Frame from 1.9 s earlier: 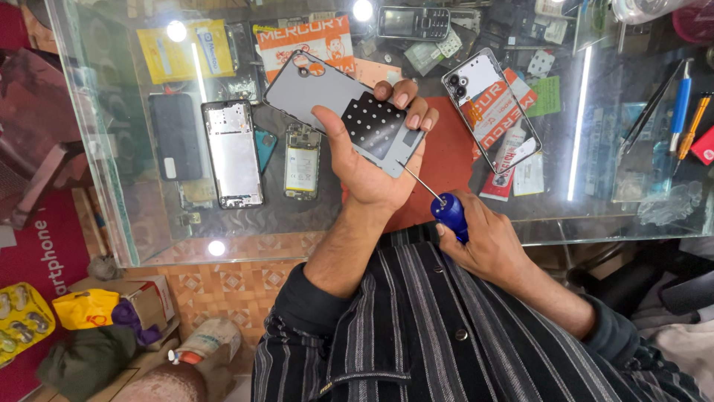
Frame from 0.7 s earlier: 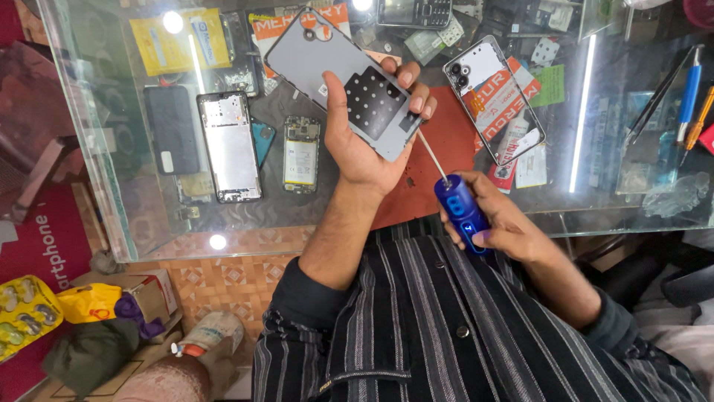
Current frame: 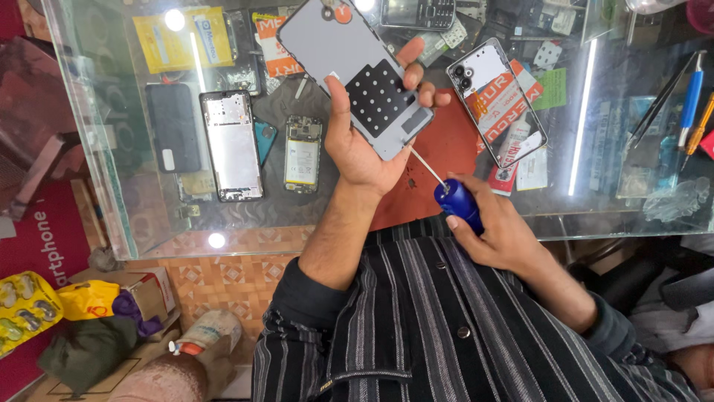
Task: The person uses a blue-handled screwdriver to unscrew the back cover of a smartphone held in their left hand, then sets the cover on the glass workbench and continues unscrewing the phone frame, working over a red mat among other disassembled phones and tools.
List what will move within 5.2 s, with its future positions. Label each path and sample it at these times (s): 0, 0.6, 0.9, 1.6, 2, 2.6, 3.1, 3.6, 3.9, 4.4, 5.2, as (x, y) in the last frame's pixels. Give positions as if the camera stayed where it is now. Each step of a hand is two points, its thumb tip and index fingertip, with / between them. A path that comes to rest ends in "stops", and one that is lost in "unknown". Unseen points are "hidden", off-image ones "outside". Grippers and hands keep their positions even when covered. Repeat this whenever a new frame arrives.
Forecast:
gray phone back cover: (354, 74) (389, 41) (390, 50) (386, 62) (384, 68) (379, 77) (377, 79) (373, 84) (374, 84) (374, 86) (374, 90)
blue-handled screwdriver: (452, 197) (483, 187) (485, 190) (483, 197) stops
left hand: (322, 79)/(415, 51) (353, 49)/(463, 26) (351, 58)/(460, 37) (349, 69)/(453, 48) (346, 74)/(451, 54) (342, 84)/(452, 64) (340, 88)/(449, 69) (336, 92)/(447, 73) stops
right hand: (452, 220)/(458, 175) (476, 209)/(487, 167) (478, 213)/(488, 171) (478, 218)/(489, 178) (477, 221)/(489, 179) (475, 222)/(487, 183) (475, 224)/(488, 181) (474, 225)/(488, 181) (473, 224)/(490, 181) stops

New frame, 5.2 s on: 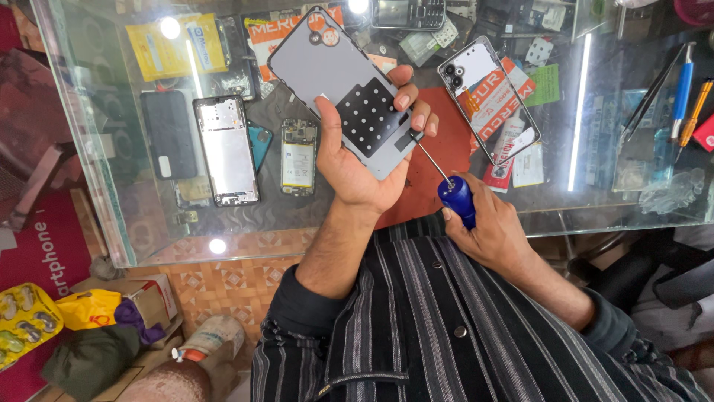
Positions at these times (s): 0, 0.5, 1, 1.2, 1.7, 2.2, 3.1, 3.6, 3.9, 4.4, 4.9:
gray phone back cover: (345, 93) (345, 99) (345, 103) (347, 105) (355, 104) (388, 96) (492, 42) outside outside outside outside
blue-handled screwdriver: (453, 192) (454, 194) (454, 193) (455, 192) (454, 193) (494, 180) (503, 206) (545, 187) (587, 162) (624, 142) (682, 113)
left hand: (312, 97)/(407, 80) (312, 103)/(404, 88) (310, 105)/(404, 91) (312, 107)/(403, 90) (321, 104)/(411, 101) (412, 135)/(427, 115) (437, 76)/(446, 110) (502, 7)/(508, 64) outside/(563, 23) outside outside
right hand: (446, 211)/(462, 173) (447, 212)/(463, 174) (445, 212)/(461, 174) (445, 208)/(462, 169) (443, 208)/(462, 168) (470, 203)/(489, 162) (504, 231)/(512, 172) (539, 217)/(557, 158) (579, 195)/(602, 132) (612, 175)/(631, 114) (672, 142)/(695, 90)

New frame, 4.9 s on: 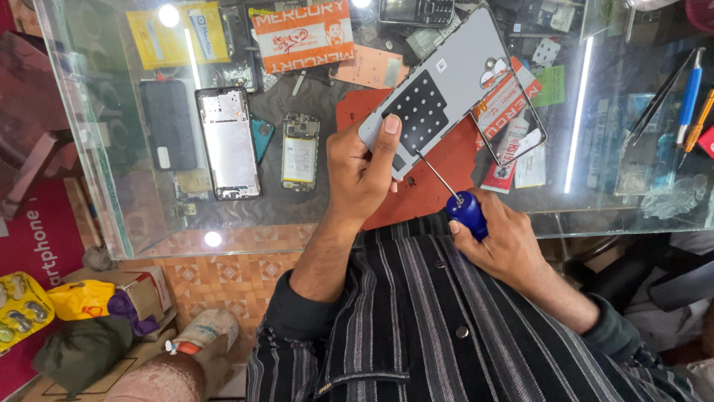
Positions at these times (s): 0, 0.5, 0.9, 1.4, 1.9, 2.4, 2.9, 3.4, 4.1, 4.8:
gray phone back cover: (435, 92) (456, 74) (454, 73) (451, 70) (527, 5) outside outside outside hidden hidden
blue-handled screwdriver: (462, 207) (473, 199) (470, 201) (468, 202) (551, 152) (656, 123) (653, 120) (677, 106) outside hidden
left hand: (395, 121)/(404, 145) (414, 104)/(423, 129) (412, 104)/(418, 135) (407, 104)/(416, 130) (506, 39)/(500, 49) outside outside outside unknown
right hand: (455, 223)/(469, 193) (466, 217)/(482, 184) (462, 219)/(478, 187) (454, 217)/(469, 182) (528, 158)/(545, 111) (627, 142)/(663, 69) (630, 161)/(677, 85) (642, 145)/(692, 57) (709, 109)/outside unknown

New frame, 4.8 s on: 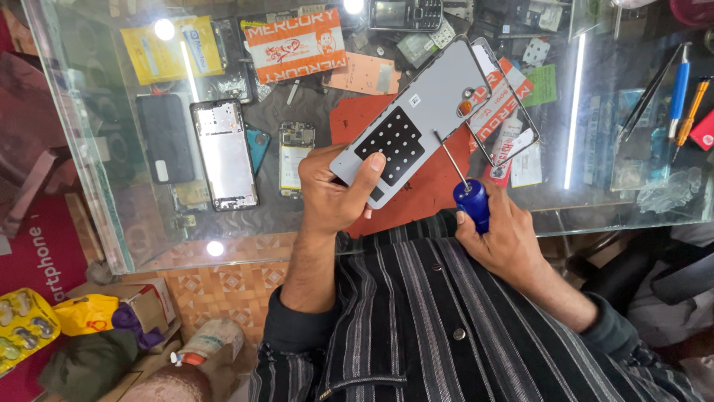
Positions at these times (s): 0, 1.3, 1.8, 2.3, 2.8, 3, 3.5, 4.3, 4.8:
gray phone back cover: (411, 122) (518, 18) (517, 22) (510, 26) outside outside hidden (591, 2) (567, 37)
blue-handled screwdriver: (469, 194) (566, 147) (570, 143) (582, 137) outside outside hidden (546, 93) (536, 113)
left hand: (379, 152)/(382, 173) (466, 68)/(465, 104) (466, 72)/(463, 107) (466, 71)/(463, 110) outside outside unknown
right hand: (458, 210)/(477, 174) (554, 174)/(579, 128) (555, 170)/(584, 124) (560, 160)/(590, 111) (704, 120)/outside outside unknown

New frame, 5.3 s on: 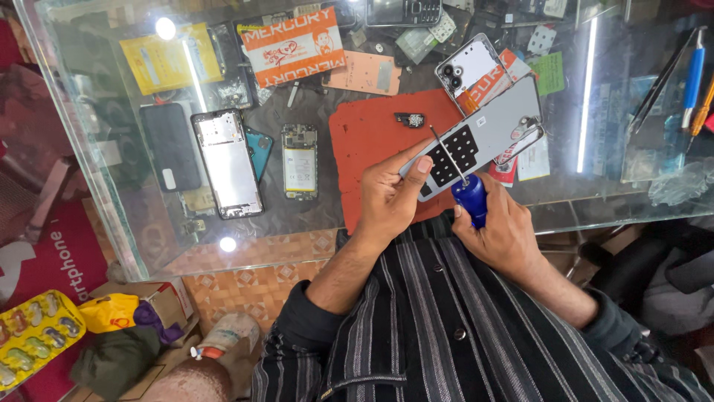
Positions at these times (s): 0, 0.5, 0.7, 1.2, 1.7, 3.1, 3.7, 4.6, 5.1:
gray phone back cover: (472, 137) (489, 126) (564, 171) (576, 124) (536, 123) (522, 109) (524, 119) (535, 113) (533, 115)
blue-handled screwdriver: (467, 190) (482, 187) (486, 211) (532, 180) (514, 180) (515, 163) (525, 166) (534, 159) (534, 158)
left hand: (439, 143)/(448, 116) (454, 137)/(461, 105) (511, 146)/(498, 142) (566, 117)/(571, 50) (524, 120)/(545, 69) (505, 109)/(510, 68) (509, 123)/(513, 82) (521, 116)/(528, 69) (516, 120)/(521, 68)
right hand: (449, 201)/(473, 158) (467, 203)/(491, 158) (474, 228)/(495, 178) (517, 197)/(529, 151) (514, 201)/(508, 164) (497, 181)/(525, 137) (507, 184)/(534, 141) (516, 176)/(548, 134) (516, 175)/(547, 133)

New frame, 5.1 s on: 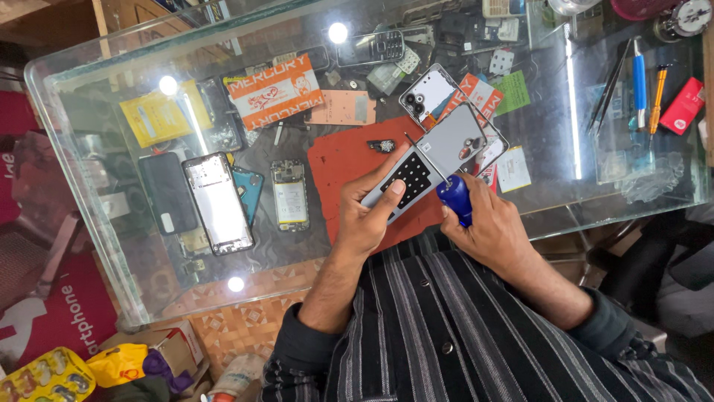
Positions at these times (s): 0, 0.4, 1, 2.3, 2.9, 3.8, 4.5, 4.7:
gray phone back cover: (425, 163) (426, 162) (425, 162) (422, 161) (417, 159) (411, 157) stops
blue-handled screwdriver: (452, 190) (453, 190) (456, 188) (459, 183) (455, 184) (456, 178) stops
left hand: (411, 170)/(411, 129) (408, 167)/(410, 130) (406, 167)/(407, 130) (407, 166)/(409, 131) (403, 165)/(406, 132) (398, 165)/(400, 131) stops
right hand: (441, 205)/(458, 168) (441, 205)/(460, 167) (441, 203)/(462, 164) (446, 197)/(467, 161) (444, 195)/(466, 157) stops

